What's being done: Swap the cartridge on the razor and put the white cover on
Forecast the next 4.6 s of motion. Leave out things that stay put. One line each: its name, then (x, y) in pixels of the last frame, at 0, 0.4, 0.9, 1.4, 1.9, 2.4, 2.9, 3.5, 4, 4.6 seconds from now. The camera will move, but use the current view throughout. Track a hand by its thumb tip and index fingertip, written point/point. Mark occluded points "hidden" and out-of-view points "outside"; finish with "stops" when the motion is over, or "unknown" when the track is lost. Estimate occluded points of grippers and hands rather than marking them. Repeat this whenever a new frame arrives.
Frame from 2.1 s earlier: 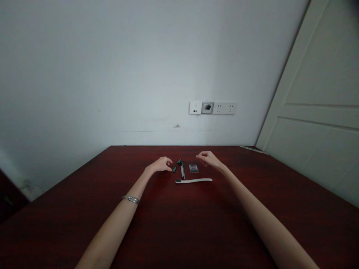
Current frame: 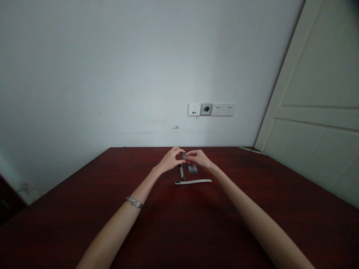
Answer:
green and black razor cartridge: (183, 156) (185, 155) (186, 153) (185, 154) (183, 156) (183, 159) (193, 165) (193, 170) stops
left hand: (185, 162)/(186, 154) (184, 163)/(184, 151) (184, 159)/(184, 160) (184, 158)/(183, 159) (181, 160)/(180, 161) (179, 160)/(180, 162) (174, 156)/(174, 158) stops
right hand: (185, 158)/(184, 159) (186, 158)/(186, 157) (186, 154)/(187, 155) (185, 156)/(186, 155) (187, 158)/(185, 153) (187, 159)/(185, 157) (197, 166)/(198, 166) (197, 169)/(197, 169) (197, 169)/(196, 169) (198, 165)/(197, 166)

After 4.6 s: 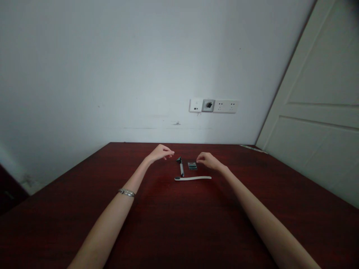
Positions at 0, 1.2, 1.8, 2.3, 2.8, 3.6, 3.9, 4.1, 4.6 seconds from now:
black and silver razor: (182, 167) (182, 167) (182, 167) (182, 167) (183, 166) (182, 168) (183, 169) (183, 169) (195, 158)
white toothbrush: (194, 178) (194, 178) (193, 179) (231, 164) (256, 172) (257, 172) (261, 164) stops
left hand: (174, 153)/(173, 155) (168, 162)/(167, 164) (172, 159)/(169, 164) (176, 165)/(176, 168) (181, 168)/(178, 171) (183, 164)/(180, 167) (183, 165)/(180, 168) (184, 165)/(181, 166) (196, 157)/(192, 159)
right hand: (198, 161)/(197, 162) (191, 178)/(189, 174) (198, 179)/(196, 180) (230, 167)/(227, 167) (250, 173)/(248, 175) (245, 171)/(246, 173) (240, 169)/(241, 171) (236, 167)/(237, 170) (199, 169)/(206, 174)

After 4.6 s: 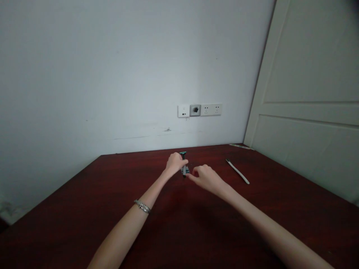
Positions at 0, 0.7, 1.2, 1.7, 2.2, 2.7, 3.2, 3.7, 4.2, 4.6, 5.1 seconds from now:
black and silver razor: (184, 164) (204, 161) (230, 165) (229, 165) stops
clear plastic cartridge tray: (187, 170) (187, 170) (185, 170) (185, 170) (186, 170) (197, 169) (204, 175) (226, 164) (242, 165) (241, 167) (241, 169)
left hand: (185, 162)/(182, 165) (194, 159)/(190, 163) (185, 174)/(183, 164) (183, 176)/(185, 165) (184, 175)/(186, 165) (194, 175)/(195, 163) (202, 182)/(202, 170) (191, 174)/(190, 166) (180, 174)/(179, 170) stops
right hand: (188, 174)/(196, 178) (206, 169)/(210, 173) (231, 172)/(235, 176) (230, 172)/(234, 175) (228, 171)/(235, 175) (215, 175)/(211, 163) (210, 187)/(203, 172) (229, 171)/(224, 163) (247, 171)/(239, 165) (246, 172)/(238, 166) (244, 168)/(237, 160)

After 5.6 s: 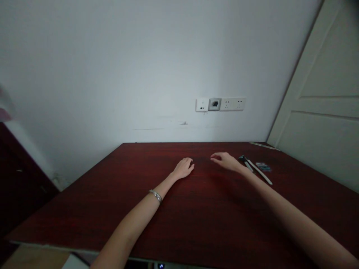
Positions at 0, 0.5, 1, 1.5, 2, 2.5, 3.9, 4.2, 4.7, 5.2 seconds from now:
black and silver razor: (247, 164) (247, 164) (247, 164) (247, 164) (247, 164) hidden (214, 149) (196, 150) (187, 158) (181, 164)
left hand: (194, 165)/(193, 162) (187, 164)/(185, 161) (188, 164)/(185, 161) (188, 163)/(186, 162) (188, 163)/(186, 161) (187, 163)/(186, 161) (195, 152)/(193, 154) (197, 146)/(195, 152) (187, 155)/(186, 159) (183, 162)/(179, 163)
right hand: (213, 159)/(212, 158) (196, 168)/(195, 163) (196, 168)/(195, 163) (197, 168)/(195, 165) (197, 167)/(195, 166) (229, 155)/(228, 153) (216, 154)/(216, 156) (200, 155)/(201, 157) (197, 157)/(201, 160) (255, 167)/(258, 168)

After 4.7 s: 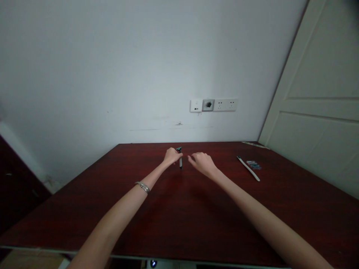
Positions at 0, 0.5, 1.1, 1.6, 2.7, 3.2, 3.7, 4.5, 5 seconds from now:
black and silver razor: (181, 158) (175, 164) (175, 165) (177, 166) (178, 165) stops
clear plastic cartridge tray: (254, 165) (254, 165) (254, 165) (254, 165) (254, 165) (254, 165) (254, 163) (242, 157) (200, 161)
white toothbrush: (248, 168) (248, 168) (248, 167) (228, 166) (189, 167) stops
left hand: (181, 155)/(180, 159) (177, 162)/(174, 163) (177, 163)/(174, 165) (177, 163)/(175, 165) (180, 163)/(177, 164) (175, 153)/(173, 160) (172, 153)/(172, 160) stops
right hand: (190, 156)/(194, 160) (245, 165)/(247, 166) (249, 170)/(251, 172) (228, 169)/(228, 170) (188, 171)/(190, 171) (227, 157)/(225, 154) (252, 167)/(252, 159) (239, 160)/(241, 152) (197, 166)/(198, 155)

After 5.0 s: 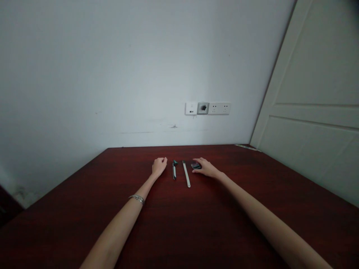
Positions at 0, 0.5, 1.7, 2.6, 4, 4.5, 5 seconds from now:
black and silver razor: (174, 170) (174, 170) (174, 170) (174, 170) (174, 163) (183, 155) (187, 157)
left hand: (166, 158)/(166, 165) (166, 158)/(166, 165) (166, 157)/(166, 165) (165, 161)/(166, 166) (176, 166)/(172, 168) (184, 156)/(181, 163) (189, 159)/(186, 164)
right hand: (193, 171)/(193, 159) (188, 171)/(190, 161) (192, 171)/(191, 162) (207, 164)/(205, 160) (206, 164)/(203, 161) (190, 154)/(186, 154) (189, 156)/(186, 155)

